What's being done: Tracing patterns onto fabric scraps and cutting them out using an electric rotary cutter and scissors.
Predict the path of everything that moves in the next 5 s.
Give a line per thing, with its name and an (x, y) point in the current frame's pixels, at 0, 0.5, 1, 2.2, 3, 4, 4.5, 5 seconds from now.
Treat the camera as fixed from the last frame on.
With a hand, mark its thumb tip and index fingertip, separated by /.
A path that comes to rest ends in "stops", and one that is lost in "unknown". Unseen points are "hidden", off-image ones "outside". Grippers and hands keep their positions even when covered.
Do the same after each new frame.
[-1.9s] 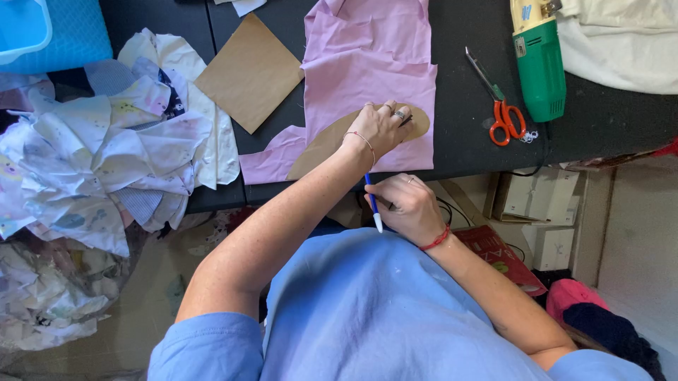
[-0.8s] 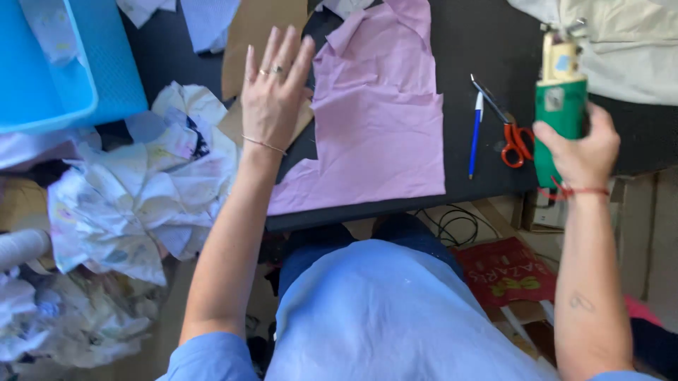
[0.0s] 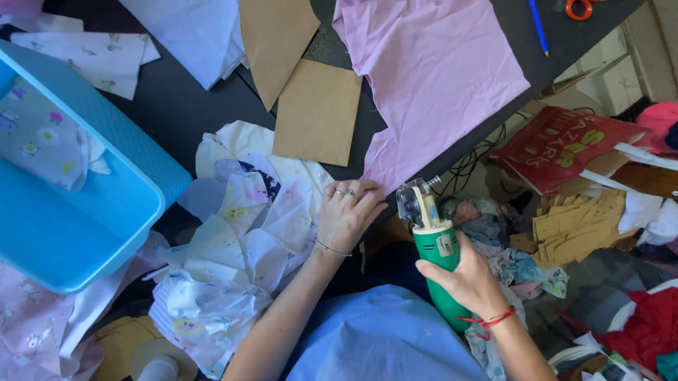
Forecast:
green electric rotary cutter: (438, 250) (417, 238) (414, 205) (428, 118) (501, 206) (488, 163) (496, 129) (503, 114)
left hand: (385, 203)/(379, 201) (380, 199)/(378, 201) (379, 196)/(377, 199) (372, 196)/(374, 196) (440, 159)/(447, 147) (436, 160)/(449, 145) (436, 159)/(450, 142) (446, 139)/(447, 137)
right hand: (414, 266)/(440, 241) (394, 243)/(417, 234) (387, 203)/(409, 202) (410, 89)/(418, 117) (480, 215)/(496, 194) (463, 156)/(475, 162) (473, 107)/(480, 131) (476, 90)/(479, 124)

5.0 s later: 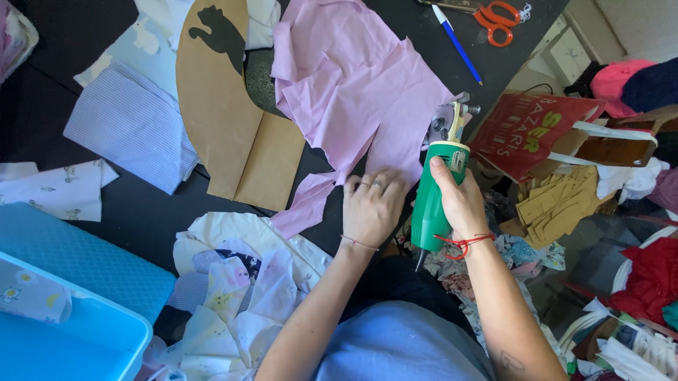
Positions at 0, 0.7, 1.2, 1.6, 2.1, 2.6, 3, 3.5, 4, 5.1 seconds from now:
green electric rotary cutter: (443, 171) (448, 213) (467, 213) (477, 206) (471, 198) (531, 229) (548, 231) (548, 234) (548, 236) (547, 229)
left hand: (403, 187)/(404, 184) (415, 115)/(434, 92) (419, 120)/(437, 97) (416, 120)/(434, 96) (432, 185)/(421, 184) (436, 209)/(443, 196) (549, 301)/(512, 246) (550, 303)/(512, 248) (552, 305)/(512, 249) (553, 301)/(512, 243)
right hand: (414, 154)/(429, 170) (428, 220)/(447, 209) (453, 223)/(461, 209) (471, 212)/(466, 202) (456, 206)/(468, 193) (517, 245)/(502, 226) (667, 280)/(606, 224) outside outside (663, 289)/(615, 195)

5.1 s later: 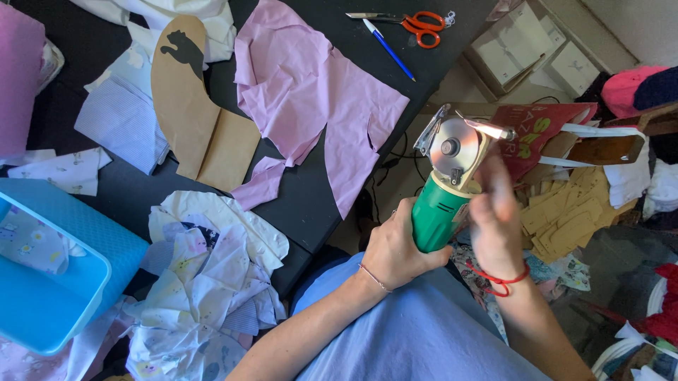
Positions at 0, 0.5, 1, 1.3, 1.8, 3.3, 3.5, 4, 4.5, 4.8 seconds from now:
green electric rotary cutter: (446, 188) (436, 185) (391, 199) (373, 180) (366, 148) (419, 110) (423, 103) (423, 92) (432, 86) (429, 75)
left hand: (452, 253)/(422, 206) (361, 200)/(349, 189) (302, 167)/(311, 157) (336, 120)/(344, 109) (336, 122)/(344, 111) (377, 124)/(377, 102) (379, 120)/(373, 98) (378, 121)/(371, 98) stops
right hand: (473, 200)/(470, 141) (417, 198)/(416, 189) (364, 210)/(382, 200) (341, 180)/(372, 178) (328, 147)/(357, 151) (403, 123)/(415, 108) (404, 123)/(418, 108) (411, 107)/(420, 90) (424, 104)/(427, 84) (427, 93)/(422, 75)

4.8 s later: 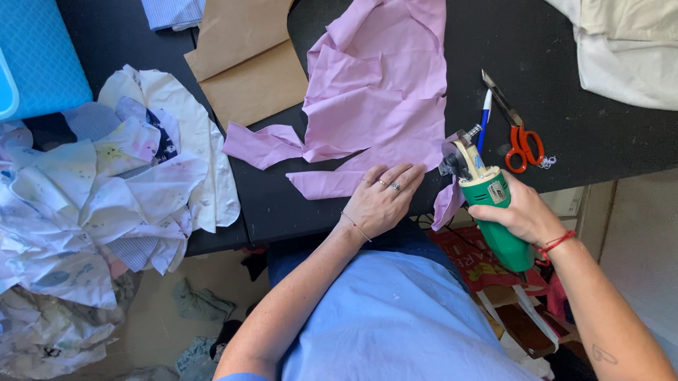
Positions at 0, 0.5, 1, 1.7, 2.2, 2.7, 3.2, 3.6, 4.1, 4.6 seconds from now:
green electric rotary cutter: (487, 197) (493, 170) (478, 139) (432, 129) (511, 155) (569, 144) (561, 138) (586, 121) (591, 142) (591, 142)
large pink fabric piece: (376, 87) (376, 87) (376, 87) (376, 87) (376, 87) (376, 87) (376, 87) (376, 87) (378, 71) (379, 88)
curved pink fabric cutout: hidden hidden hidden hidden (382, 167) (375, 177) (137, 202) (111, 211) stops
left hand: (410, 191)/(424, 170) (407, 192)/(422, 174) (406, 193)/(419, 176) (407, 192)/(418, 174) (346, 177)/(354, 168) (325, 226)/(337, 208) (39, 244)/(8, 215) (205, 191)/(205, 183) (330, 93)/(318, 59) (346, 211)/(382, 171)
right hand: (472, 211)/(481, 187) (484, 195)/(485, 165) (486, 169)/(474, 136) (449, 156)/(419, 128) (503, 190)/(495, 144) (541, 160)/(593, 147) (549, 137)/(548, 130) (553, 152)/(591, 146) (443, 131)/(461, 120) (448, 165)/(450, 148)

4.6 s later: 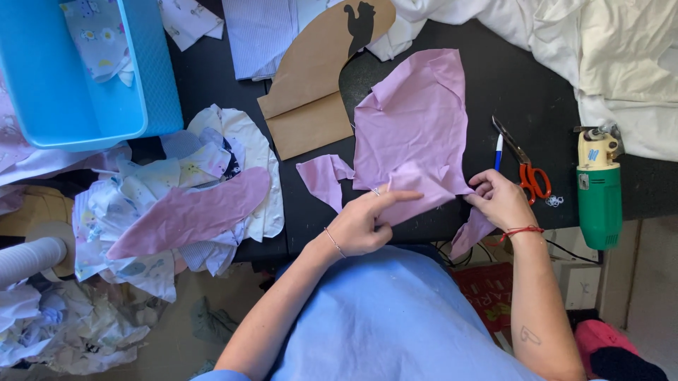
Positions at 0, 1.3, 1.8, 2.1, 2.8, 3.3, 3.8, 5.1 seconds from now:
orange-handled scissors: (527, 165) (527, 165) (521, 166) (513, 215) (403, 236) (391, 250) (375, 250) (315, 222)
ragged pink fabric scrap: hidden hidden hidden hidden (305, 204) (306, 235) (304, 235) outside
left hand: (381, 230)/(413, 198) (303, 224)/(310, 192) (390, 215)/(377, 195) (397, 223)/(385, 216) (310, 204)/(304, 200) (308, 246)/(294, 224) (300, 248)/(294, 244) (29, 326)/outside
right hand: (468, 200)/(470, 185) (516, 205)/(539, 179) (516, 198)/(534, 177) (511, 240)/(503, 224) (409, 240)/(405, 255) (390, 259)/(392, 264) (371, 273)/(377, 259) (321, 251)/(319, 230)

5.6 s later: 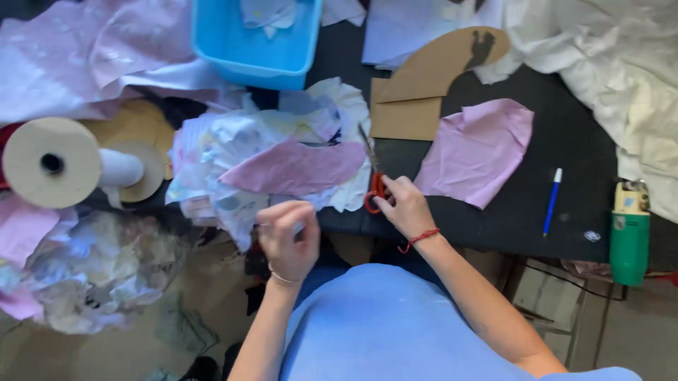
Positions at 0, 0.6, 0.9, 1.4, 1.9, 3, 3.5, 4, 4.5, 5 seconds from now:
orange-handled scissors: (376, 176) (438, 162) stops
blue pen with white cap: (552, 201) (552, 201) (552, 201) (552, 201) (552, 201) (552, 201) (557, 208) (562, 181) (532, 181) (523, 177)
square cardboard template: (406, 116) (406, 116) (406, 116) (406, 116) (406, 116) (406, 116) (399, 114) (424, 140) (428, 141) (484, 176)
large pink fabric piece: (477, 151) (477, 160) (537, 122) (501, 190) (481, 177) (502, 171) (508, 167) stops
left hand: (310, 210)/(312, 207) (453, 185)/(451, 181) (535, 90)/(560, 72) (471, 231)/(489, 224) (460, 154)/(447, 136) (491, 180)/(496, 149) (388, 123)/(363, 106) (402, 143)/(399, 146) (408, 158)/(398, 158) (465, 180)/(456, 164)
right hand: (377, 199)/(381, 178) (521, 214)/(528, 209) (646, 109)/(654, 108) (560, 239)/(556, 233) (531, 173)/(533, 169) (508, 174)/(519, 150) (553, 208)/(562, 205) (550, 171)/(542, 171) (532, 165)/(512, 172) (508, 182)/(517, 177)

